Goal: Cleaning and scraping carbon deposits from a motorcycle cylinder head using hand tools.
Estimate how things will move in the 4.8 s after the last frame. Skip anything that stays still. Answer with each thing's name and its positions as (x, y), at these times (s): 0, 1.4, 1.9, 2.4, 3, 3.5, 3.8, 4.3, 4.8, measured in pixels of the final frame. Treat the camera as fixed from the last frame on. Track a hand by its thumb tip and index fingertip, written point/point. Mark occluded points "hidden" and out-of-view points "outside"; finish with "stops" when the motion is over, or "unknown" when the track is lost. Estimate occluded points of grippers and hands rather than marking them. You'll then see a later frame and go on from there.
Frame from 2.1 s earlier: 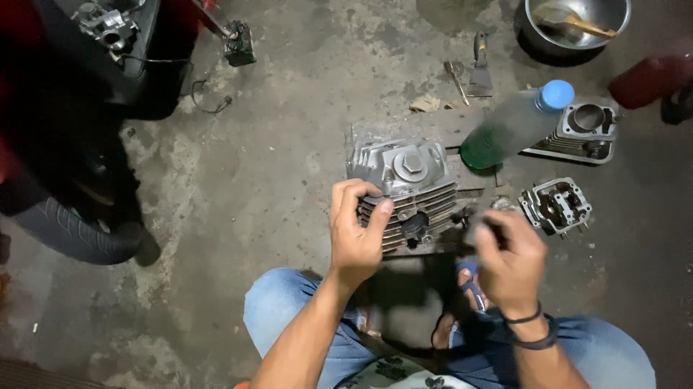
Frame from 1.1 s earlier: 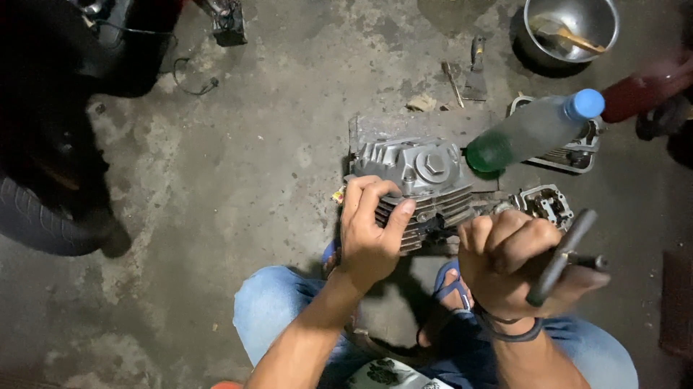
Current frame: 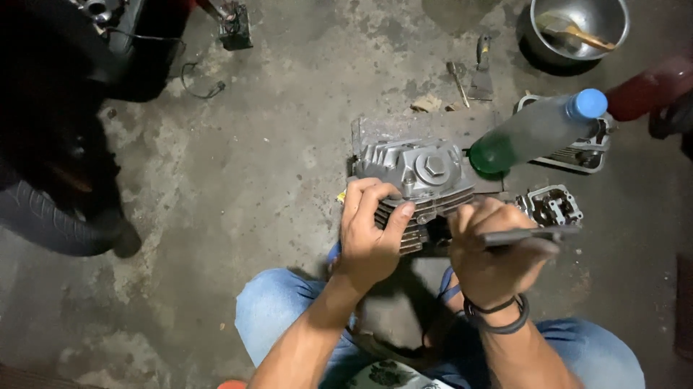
metal T-handle scraping tool: (520, 234) (564, 241) (674, 333) outside (611, 369) (584, 362) (578, 379) (583, 337) (563, 339)
large finned cylinder head: (417, 194) (430, 207) (505, 298) (505, 298) (505, 298) (505, 298) (505, 298) (481, 323) (466, 294)
left hand: (410, 202)/(398, 196) (416, 213)/(404, 192) (497, 295)/(499, 288) (542, 349)/(545, 339) (503, 330)/(510, 323) (469, 330)/(483, 315) (440, 310)/(449, 282) (430, 227)/(428, 203) (457, 231)/(457, 180)
right hand: (559, 247)/(477, 258) (690, 235)/(619, 245) outside/(676, 338) (587, 378)/(580, 361) (566, 365)/(545, 347) (538, 367)/(533, 357) (521, 351)/(509, 337) (499, 301)/(486, 286) (492, 295)/(480, 285)

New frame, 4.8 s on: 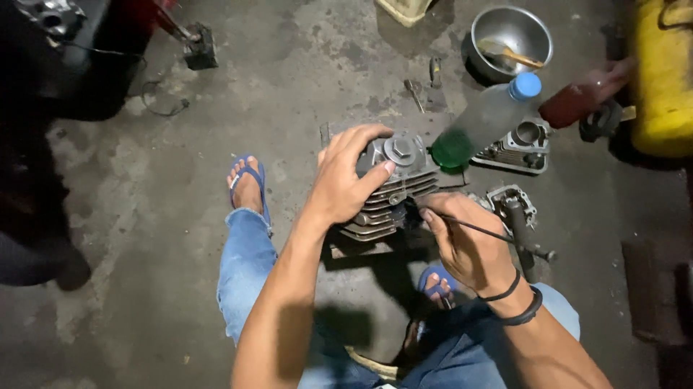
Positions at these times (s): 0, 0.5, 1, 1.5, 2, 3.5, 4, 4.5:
metal T-handle scraping tool: (487, 233) (516, 240) (467, 237) (467, 239) (474, 227) (470, 225) (520, 219) (494, 226)
large finned cylinder head: (388, 185) (417, 183) (397, 180) (396, 180) (399, 179) (399, 181) (406, 179) (406, 177)
left hand: (394, 167)/(391, 130) (422, 161)/(424, 127) (407, 159)/(406, 127) stops
right hand: (426, 209)/(417, 206) (452, 209)/(446, 208) (430, 211)/(436, 212) (430, 203)/(429, 205) (428, 202)/(433, 205) (428, 202)/(434, 205) (452, 202)/(450, 205) (439, 206)/(438, 207)

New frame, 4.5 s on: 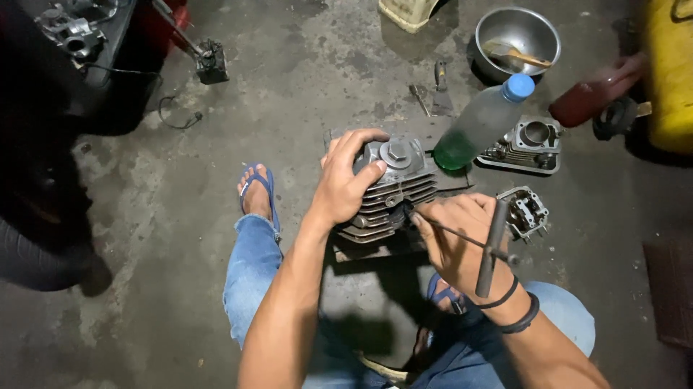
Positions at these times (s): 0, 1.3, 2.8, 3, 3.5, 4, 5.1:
metal T-handle scraping tool: (468, 239) (481, 216) (474, 210) (484, 212) (476, 187) (459, 176) (508, 236)
right hand: (417, 217)/(416, 218) (423, 204)/(423, 204) (419, 203)/(419, 206) (423, 202)/(421, 204) (420, 195)/(424, 199) (416, 196)/(423, 206) (437, 213)/(428, 209)

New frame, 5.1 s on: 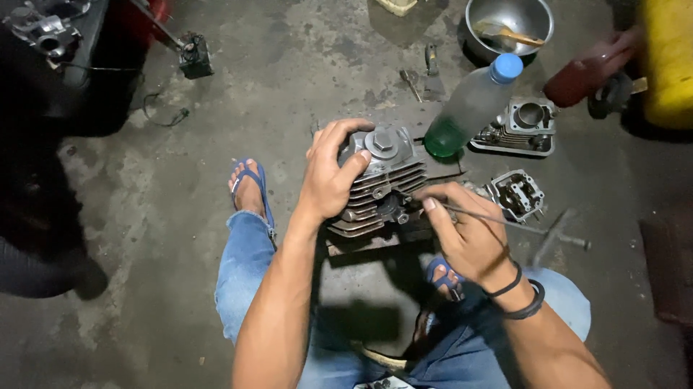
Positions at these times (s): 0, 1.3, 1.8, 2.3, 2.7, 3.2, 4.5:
metal T-handle scraping tool: (501, 221) (474, 265) (469, 259) (471, 247) stops
right hand: (428, 201)/(419, 197) (417, 219)/(419, 214) (410, 218)/(423, 224) (410, 218)/(411, 218) (403, 219)/(408, 221) (407, 212)/(402, 219) (406, 209)/(416, 219)

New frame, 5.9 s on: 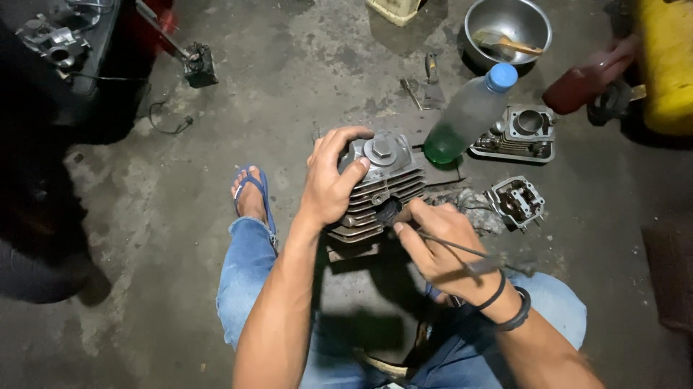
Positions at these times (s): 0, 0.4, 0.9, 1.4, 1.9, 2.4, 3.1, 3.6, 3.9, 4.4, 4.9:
metal T-handle scraping tool: (468, 250) (474, 249) (467, 250) (483, 235) (480, 242) (478, 247) (477, 253) (474, 261) (468, 261) (468, 247) (477, 227)
right hand: (398, 223)/(403, 227) (411, 211)/(413, 214) (410, 211)/(415, 215) (417, 207)/(419, 206) (414, 208)/(415, 205) (413, 214)/(418, 216) (411, 218)/(420, 223) (407, 222)/(410, 228) (403, 231)/(411, 230) (413, 217)/(413, 217) (419, 204)/(421, 205)

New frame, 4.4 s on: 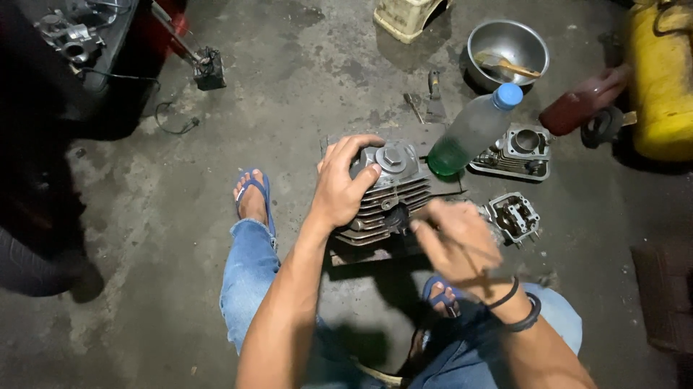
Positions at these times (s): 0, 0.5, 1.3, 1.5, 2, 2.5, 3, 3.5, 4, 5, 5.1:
metal T-handle scraping tool: (468, 256) (477, 237) (477, 253) (462, 269) (469, 252) (464, 245) (469, 239) (568, 240) (544, 270) (489, 269) (492, 272)
large finned cylinder head: (384, 193) (385, 193) (383, 192) (383, 193) (383, 192) (383, 193) (382, 193) (382, 194) (383, 196) (364, 197) (364, 197)
dirty gray rag: (487, 221) (487, 221) (487, 221) (487, 221) (487, 221) (487, 221) (487, 221) (487, 221) (487, 221) (459, 221) (459, 219)
left hand: (379, 169)/(384, 141) (379, 169)/(383, 141) (378, 170)/(383, 143) (380, 170)/(384, 143) (381, 170)/(384, 142) (380, 171)/(383, 141) (378, 170)/(383, 142) (379, 171)/(381, 143) (379, 169)/(372, 144) (439, 230)/(422, 217) (441, 234)/(431, 224)
right hand: (416, 225)/(416, 225) (422, 213)/(425, 214) (414, 219)/(422, 222) (406, 225)/(422, 232) (412, 217)/(430, 225) (417, 216)/(430, 219) (411, 221)/(419, 232) (485, 207)/(488, 200) (499, 224)/(491, 218) (467, 239)/(472, 235) (471, 236)/(478, 230)

